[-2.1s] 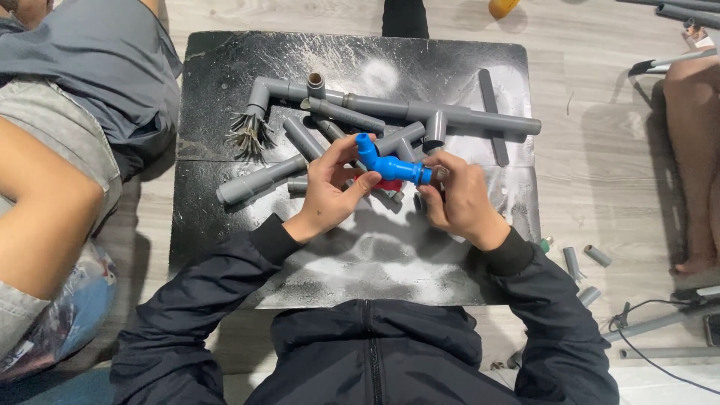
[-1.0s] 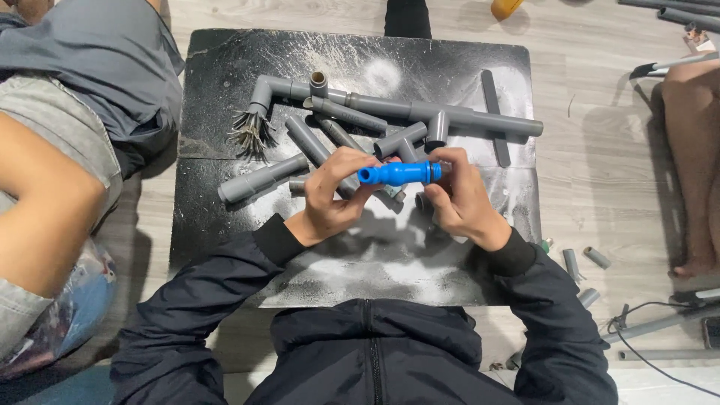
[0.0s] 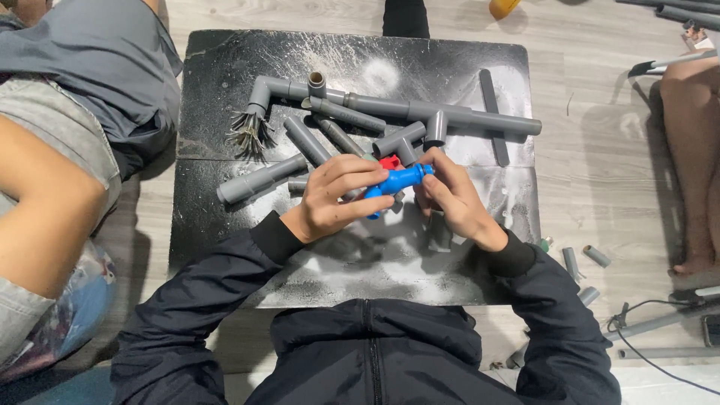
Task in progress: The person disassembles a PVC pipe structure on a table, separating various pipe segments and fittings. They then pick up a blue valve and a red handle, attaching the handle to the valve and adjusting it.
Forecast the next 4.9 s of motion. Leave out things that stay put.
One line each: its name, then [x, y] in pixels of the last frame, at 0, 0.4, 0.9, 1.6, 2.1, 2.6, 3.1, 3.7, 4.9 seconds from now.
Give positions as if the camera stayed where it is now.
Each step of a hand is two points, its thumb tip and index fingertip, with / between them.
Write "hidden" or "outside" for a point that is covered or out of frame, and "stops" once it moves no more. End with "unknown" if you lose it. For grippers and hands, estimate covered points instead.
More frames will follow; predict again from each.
blue valve with red handle: [395, 181] [394, 183] [395, 181] [390, 178] [390, 178] [396, 180] [397, 185] [399, 187] [400, 196]
gray PVC threaded fitting: [440, 230] [443, 229] [440, 223] hidden hidden hidden hidden hidden [451, 205]
left hand: [384, 197]/[394, 200] [390, 203]/[396, 213] [393, 192]/[393, 197] [369, 192]/[382, 186] [368, 193]/[381, 188] [371, 192]/[388, 189] [376, 195]/[390, 193] [377, 205]/[390, 196] [378, 205]/[389, 207]
right hand: [428, 176]/[410, 178] [430, 173]/[414, 176] [425, 184]/[417, 171] [422, 188]/[417, 158] [418, 188]/[415, 164] [419, 194]/[424, 167] [421, 199]/[431, 175] [420, 202]/[429, 178] [419, 210]/[433, 195]

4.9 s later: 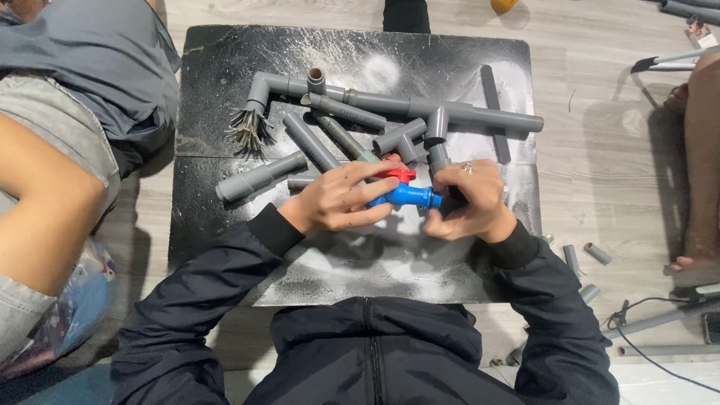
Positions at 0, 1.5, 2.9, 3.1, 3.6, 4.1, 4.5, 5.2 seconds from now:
blue valve with red handle: [401, 194] [396, 182] [394, 179] [394, 176] [387, 164] [384, 159] stops
gray PVC threaded fitting: [452, 202] [451, 193] [434, 231] [443, 227] [460, 176] [454, 173] [437, 160] [438, 159]
left hand: [378, 202]/[389, 204] [376, 198]/[385, 194] [389, 188]/[392, 186] [381, 190]/[393, 187] [369, 178]/[383, 177] [376, 167]/[380, 170] [376, 164]/[380, 166] [371, 166]/[376, 157]
right hand: [420, 207]/[434, 192] [421, 198]/[422, 165] [429, 164]/[419, 188] [440, 155]/[430, 185] [476, 129]/[459, 145] [479, 121]/[444, 144] [432, 175]/[418, 124] [436, 163]/[428, 147]

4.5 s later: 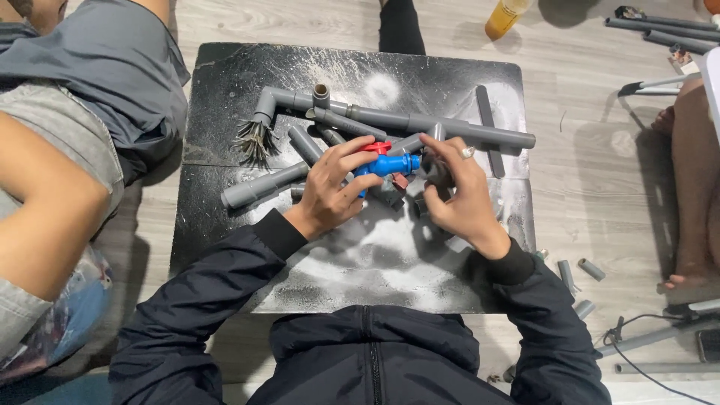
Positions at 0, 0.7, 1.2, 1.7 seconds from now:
blue valve with red handle: [385, 164] [381, 166] [385, 200] [383, 232]
gray PVC threaded fitting: [436, 171] [437, 170] [417, 190] [433, 185]
left hand: [378, 174]/[382, 176] [373, 175]/[378, 167] [378, 216]/[392, 207] [394, 352]/[398, 364]
right hand: [431, 185]/[418, 137] [435, 174]/[428, 158] [420, 203]/[407, 179] [476, 177]/[465, 161]

